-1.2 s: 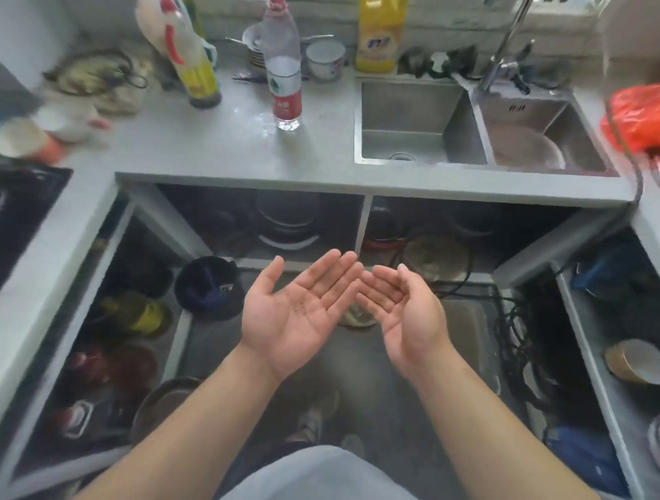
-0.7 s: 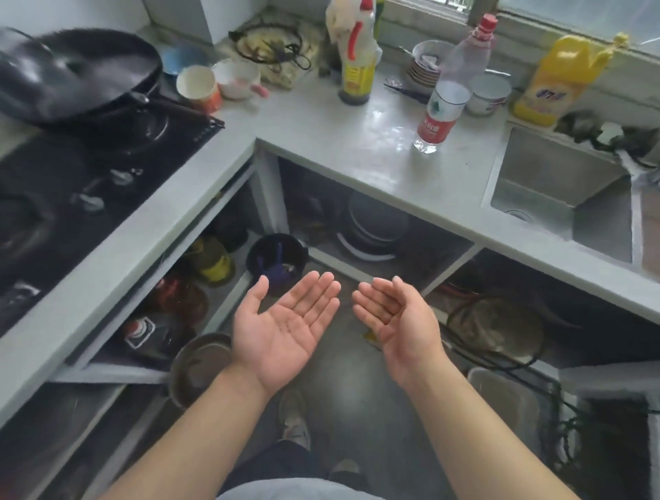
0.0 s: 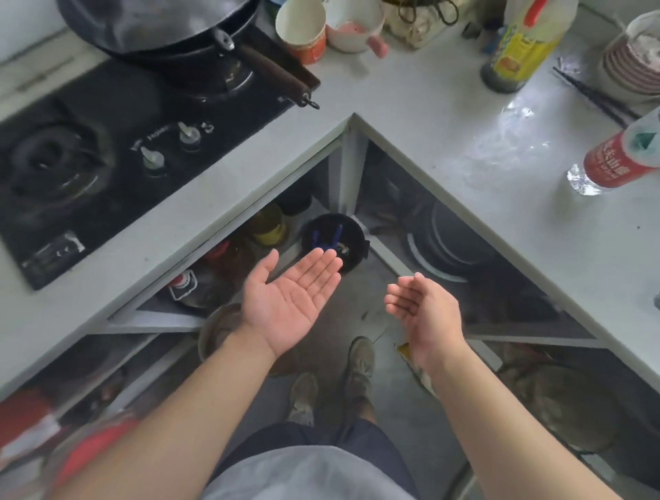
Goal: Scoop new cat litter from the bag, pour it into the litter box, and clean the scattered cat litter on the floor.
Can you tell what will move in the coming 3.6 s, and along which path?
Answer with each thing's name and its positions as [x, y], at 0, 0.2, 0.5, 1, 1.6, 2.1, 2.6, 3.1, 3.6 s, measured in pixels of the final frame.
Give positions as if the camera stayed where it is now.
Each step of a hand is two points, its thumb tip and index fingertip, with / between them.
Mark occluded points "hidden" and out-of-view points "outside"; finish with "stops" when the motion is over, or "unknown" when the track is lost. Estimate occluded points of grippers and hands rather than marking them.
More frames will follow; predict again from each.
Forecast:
left hand: [282, 253]/[320, 257] [302, 241]/[336, 243] [314, 242]/[339, 243] [316, 249]/[332, 251] [316, 228]/[327, 236] [323, 229]/[330, 235] [312, 222]/[328, 230] [311, 224]/[332, 233] [309, 226]/[327, 229]
right hand: [415, 279]/[398, 284] [432, 261]/[416, 264] [408, 251]/[396, 255] [384, 273]/[377, 272] [375, 255]/[369, 255] [366, 249]/[362, 250] [328, 236]/[325, 240] [325, 239]/[321, 244] [314, 238]/[309, 241]

